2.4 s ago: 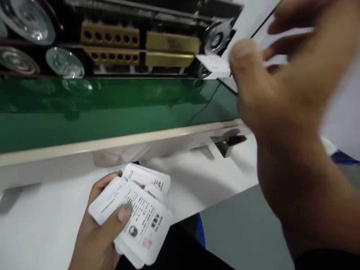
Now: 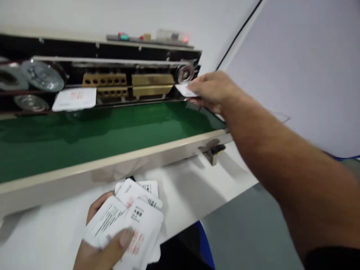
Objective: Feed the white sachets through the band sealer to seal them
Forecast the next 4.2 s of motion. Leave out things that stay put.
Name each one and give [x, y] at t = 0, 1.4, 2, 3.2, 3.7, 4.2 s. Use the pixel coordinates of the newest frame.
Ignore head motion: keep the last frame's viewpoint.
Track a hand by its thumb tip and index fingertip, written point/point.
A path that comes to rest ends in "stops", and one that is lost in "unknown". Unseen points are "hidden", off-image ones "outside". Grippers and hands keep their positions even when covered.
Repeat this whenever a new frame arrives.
bunch of white sachets: [128, 224] [116, 222] [123, 228] hidden [124, 226] [115, 214]
white sachet: [187, 90] [136, 94] [136, 94] [136, 94] [136, 94] hidden
white sachet: hidden [141, 212] [169, 202] [216, 96] [192, 97] [163, 97]
white sachet: hidden hidden hidden hidden [130, 235] [124, 223]
left hand: [129, 215]/[112, 194] [121, 206]/[107, 196] [122, 211]/[109, 197] unknown
right hand: [188, 88]/[189, 90] [143, 240]/[139, 218] [163, 203]/[178, 196] [219, 92]/[220, 87] unknown

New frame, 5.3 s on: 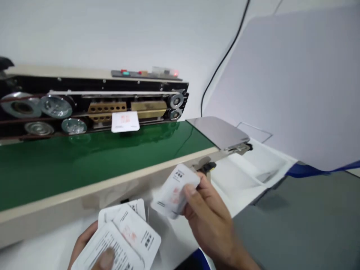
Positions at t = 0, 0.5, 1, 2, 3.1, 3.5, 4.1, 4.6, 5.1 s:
bunch of white sachets: hidden hidden [117, 264] [117, 258] hidden [123, 225] [114, 242] [121, 252] [128, 266]
white sachet: [175, 191] [194, 114] [175, 109] [86, 120] [86, 120] [86, 120] [86, 120] [86, 120] hidden
white sachet: hidden hidden [137, 247] [149, 232] [191, 109] [161, 107] stops
right hand: [187, 181]/[181, 181] [198, 110]/[202, 110] [178, 107]/[184, 105] [165, 203]/[171, 177] [191, 109]/[192, 110] [152, 154]/[157, 127] unknown

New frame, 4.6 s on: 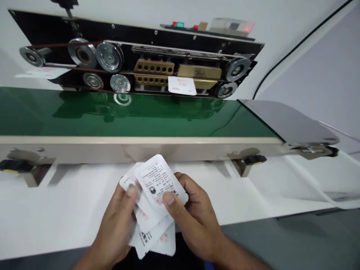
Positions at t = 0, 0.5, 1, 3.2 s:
bunch of white sachets: [152, 206] [160, 219] [156, 221] [147, 208]
left hand: [135, 181]/[139, 179] [150, 192]/[143, 180] [153, 198]/[141, 185] [140, 189]/[130, 181]
right hand: [166, 192]/[168, 199] [210, 189]/[218, 195] [180, 182]/[187, 198] [243, 88]/[254, 82]

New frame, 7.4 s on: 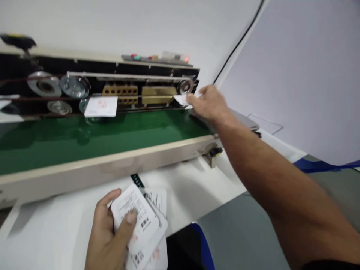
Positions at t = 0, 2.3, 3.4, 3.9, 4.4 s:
white sachet: [183, 100] [94, 104] [94, 104] hidden hidden
white sachet: hidden [184, 101] [156, 102] stops
white sachet: hidden hidden [237, 116] [205, 104] [186, 101]
right hand: [186, 99]/[193, 96] [193, 95]/[198, 89] [232, 122]/[240, 120] [209, 100]/[212, 103] [190, 105]/[198, 99]

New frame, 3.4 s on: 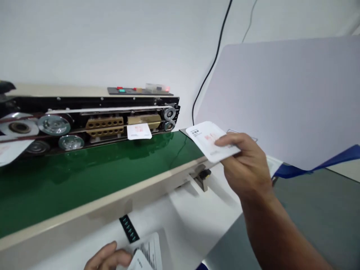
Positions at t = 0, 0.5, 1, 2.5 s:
white sachet: [213, 141] [186, 126] [169, 125] [117, 137]
right hand: [209, 148]/[215, 147] [188, 124]/[191, 127] [172, 132]/[178, 125] [122, 246]/[128, 213]

